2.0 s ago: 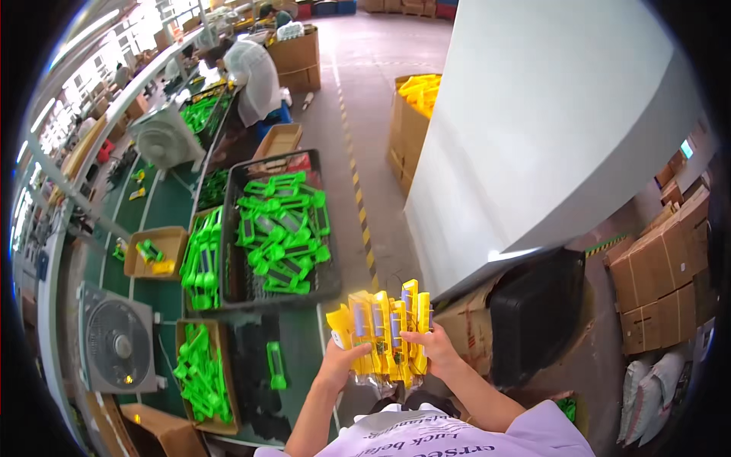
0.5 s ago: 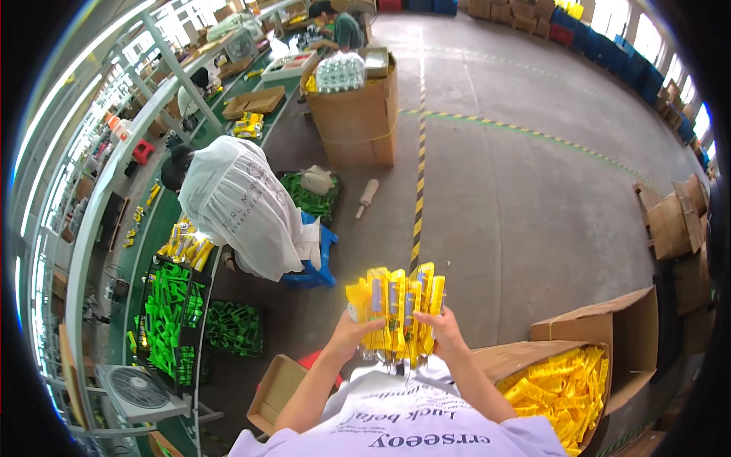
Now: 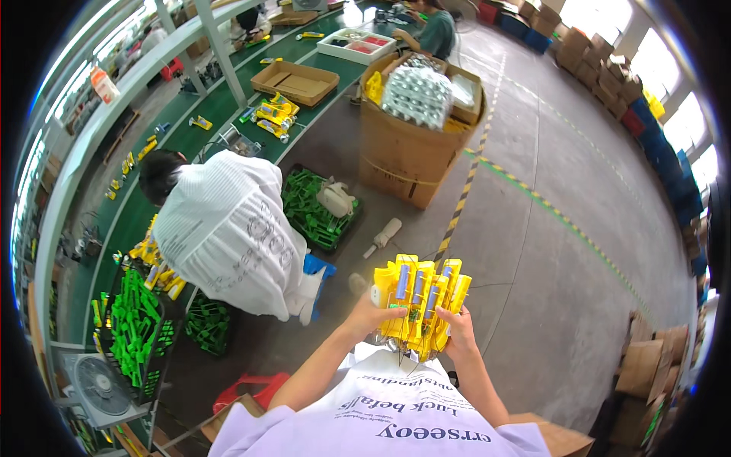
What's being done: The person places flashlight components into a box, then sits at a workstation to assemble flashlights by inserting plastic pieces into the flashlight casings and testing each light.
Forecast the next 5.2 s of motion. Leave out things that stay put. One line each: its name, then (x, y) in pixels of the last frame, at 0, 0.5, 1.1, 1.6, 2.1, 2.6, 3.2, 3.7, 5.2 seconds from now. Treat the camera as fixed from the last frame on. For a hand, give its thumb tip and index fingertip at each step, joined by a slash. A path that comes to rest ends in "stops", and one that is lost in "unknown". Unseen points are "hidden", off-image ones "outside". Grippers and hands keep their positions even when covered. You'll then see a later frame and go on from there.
bunch of yellow flashlight halves: (419, 304) (431, 151) (362, 100) (312, 98) (283, 98) (297, 80) (298, 82) (298, 84) (307, 94)
shallow cardboard box: (295, 82) (295, 82) (295, 82) (295, 82) (295, 82) (300, 67) (300, 67) (304, 67) (290, 83)
left hand: (406, 311)/(403, 287) (426, 160)/(403, 146) (362, 97)/(346, 98) (308, 94)/(300, 97) (280, 98)/(274, 102) (297, 77)/(288, 81) (299, 82)/(288, 86) (296, 83)/(287, 87) (304, 95)/(295, 105)
right hand: (436, 312)/(438, 298) (445, 152)/(440, 151) (374, 96)/(367, 97) (320, 92)/(314, 94) (288, 91)/(284, 95) (305, 71)/(301, 76) (304, 74)/(300, 79) (303, 77)/(299, 80) (314, 85)/(320, 89)

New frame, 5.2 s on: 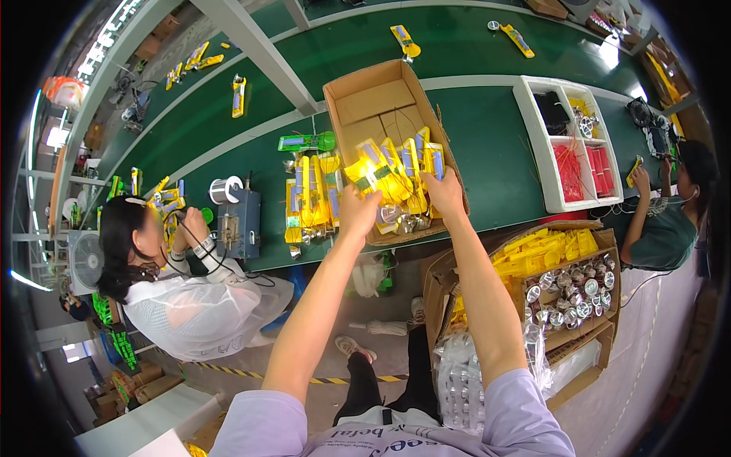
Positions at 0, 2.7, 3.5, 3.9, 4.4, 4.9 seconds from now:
left hand: (379, 192)/(363, 187) (167, 392)/(171, 392) (138, 382)/(140, 382) (115, 364)/(117, 364) (103, 331)/(104, 331) (109, 309)/(110, 313)
right hand: (423, 172)/(437, 175) (144, 404)/(149, 402) (107, 372)/(111, 369) (108, 347)/(112, 348) (99, 320)/(102, 322) (91, 290)/(93, 292)

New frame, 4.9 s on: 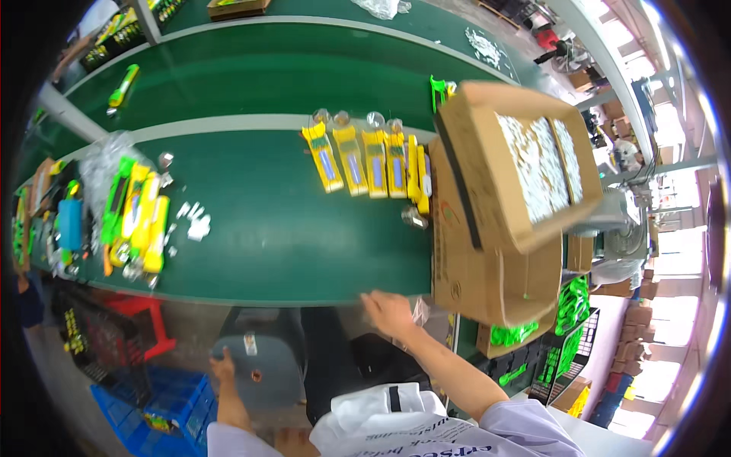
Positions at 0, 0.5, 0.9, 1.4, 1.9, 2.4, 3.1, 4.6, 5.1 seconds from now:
green and yellow flashlight: (441, 94) (441, 94) (441, 94) (441, 94) (441, 94) (411, 73) (362, 45) (310, 258) (312, 266)
left hand: (225, 348)/(211, 356) (232, 348)/(225, 348) (244, 306)/(243, 303) (267, 314)/(260, 303) (423, 94)/(414, 108) (468, 61)/(455, 49) (402, 70)/(407, 32) (291, 265)/(294, 241) (301, 285)/(300, 255)
right hand: (363, 299)/(373, 306) (351, 273)/(362, 285) (358, 266)/(363, 279) (365, 307)/(363, 322) (386, 264)/(388, 278) (381, 276)/(381, 290) (384, 268)/(383, 282) (326, 270)/(313, 256) (316, 276)/(312, 260)

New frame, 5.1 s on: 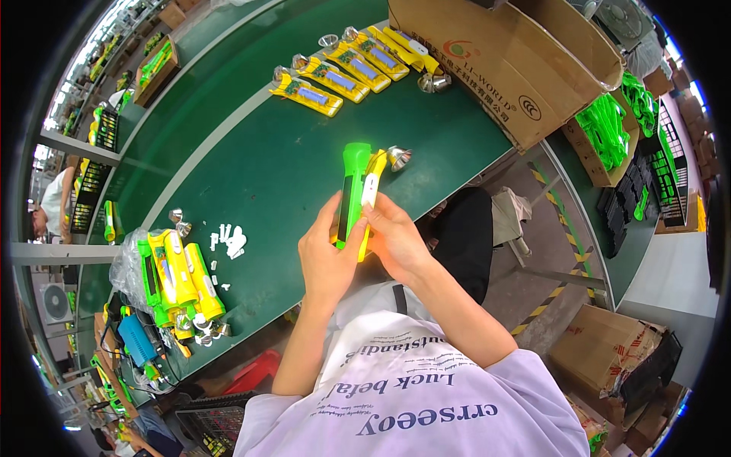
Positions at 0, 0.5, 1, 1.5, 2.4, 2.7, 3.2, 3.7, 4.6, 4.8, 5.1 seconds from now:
green and yellow flashlight: (360, 199) (369, 206) (373, 203) (371, 194) (373, 195) (375, 198) (390, 192) (409, 205) (425, 213) (412, 220) (419, 222)
white oval plastic piece: hidden hidden hidden hidden hidden hidden hidden hidden (262, 236) (313, 251) (320, 248)
left hand: (359, 225)/(338, 194) (370, 244)/(347, 205) (375, 242)/(351, 201) (367, 234)/(350, 197) (378, 241)/(353, 200) (380, 239)/(357, 199) (381, 231)/(372, 201) (307, 227)/(302, 210) (254, 244)/(256, 238) (302, 255)/(314, 245) (309, 242)/(306, 232)
right hand: (368, 201)/(355, 193) (409, 162)/(409, 139) (415, 176)/(396, 164) (380, 199)/(362, 190) (386, 199)/(368, 188) (384, 202)/(370, 190) (382, 196)/(376, 188) (391, 235)/(388, 202) (408, 245)/(401, 207) (398, 250)/(392, 217) (402, 252)/(395, 217)

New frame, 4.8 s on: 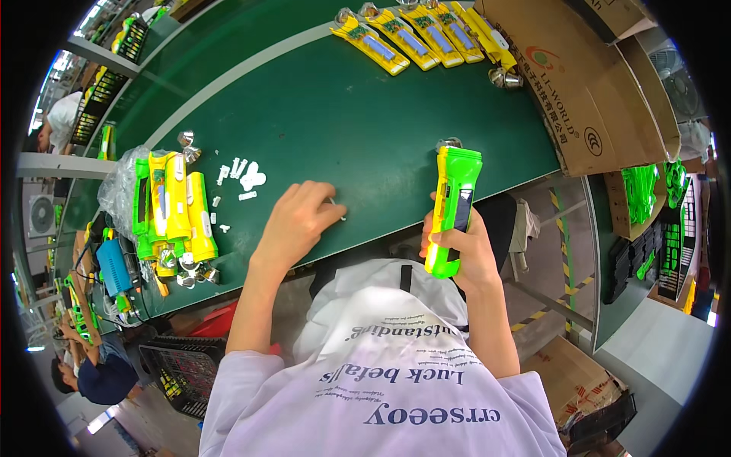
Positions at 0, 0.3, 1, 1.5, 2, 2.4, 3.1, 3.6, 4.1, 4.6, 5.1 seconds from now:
green and yellow flashlight: (452, 209) (457, 213) (454, 216) (451, 216) (448, 216) (454, 215) (462, 215) (461, 220) (439, 219) (422, 226) (419, 232)
white oval plastic piece: (338, 211) (347, 211) (354, 203) (360, 198) (423, 209) (438, 207) (447, 204) (447, 212) (423, 225) hidden hidden
left hand: (324, 213)/(341, 206) (336, 201)/(336, 189) (339, 220)/(356, 201) (361, 206)/(370, 188) (420, 220)/(421, 191) (437, 223)/(435, 193) (438, 225)/(439, 217) (445, 228)/(442, 218) (447, 226)/(434, 214) (449, 235)/(431, 214) (447, 247)/(431, 217)
right hand: (434, 237)/(434, 200) (437, 241)/(436, 201) (433, 243)/(436, 215) (428, 241)/(427, 207) (424, 246)/(425, 209) (427, 245)/(434, 203) (435, 248)/(440, 212) (434, 255)/(437, 221) (414, 253)/(423, 233) (398, 274)/(410, 246) (399, 271)/(411, 237)

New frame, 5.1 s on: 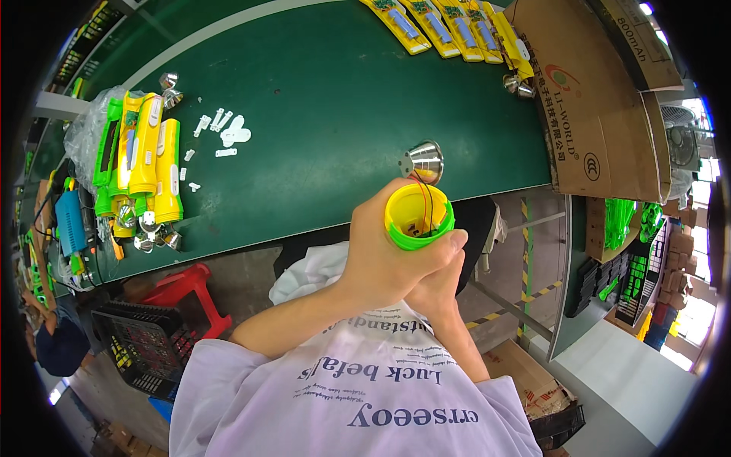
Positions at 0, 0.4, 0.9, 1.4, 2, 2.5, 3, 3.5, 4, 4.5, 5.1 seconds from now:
green and yellow flashlight: (418, 219) (427, 231) (440, 246) (443, 236) (461, 237) (467, 239) (446, 240) (411, 228) (443, 221) (452, 217) (436, 226)
left hand: (454, 240)/(438, 206) (459, 257)/(453, 215) (482, 273)/(460, 227) (480, 267)/(453, 216) (474, 265)/(459, 210) (487, 258)/(463, 208) (481, 239)/(463, 197) (436, 164)/(435, 190) (277, 142)/(279, 136) (178, 153)/(178, 144) (269, 165)/(269, 162)
right hand: (385, 258)/(404, 223) (387, 262)/(397, 233) (401, 319)/(402, 284) (381, 276)/(395, 246) (390, 280)/(411, 237) (401, 290)/(410, 235) (395, 282)/(412, 248) (385, 290)/(378, 243) (421, 286)/(411, 230) (428, 278)/(423, 226) (413, 296)/(402, 238)

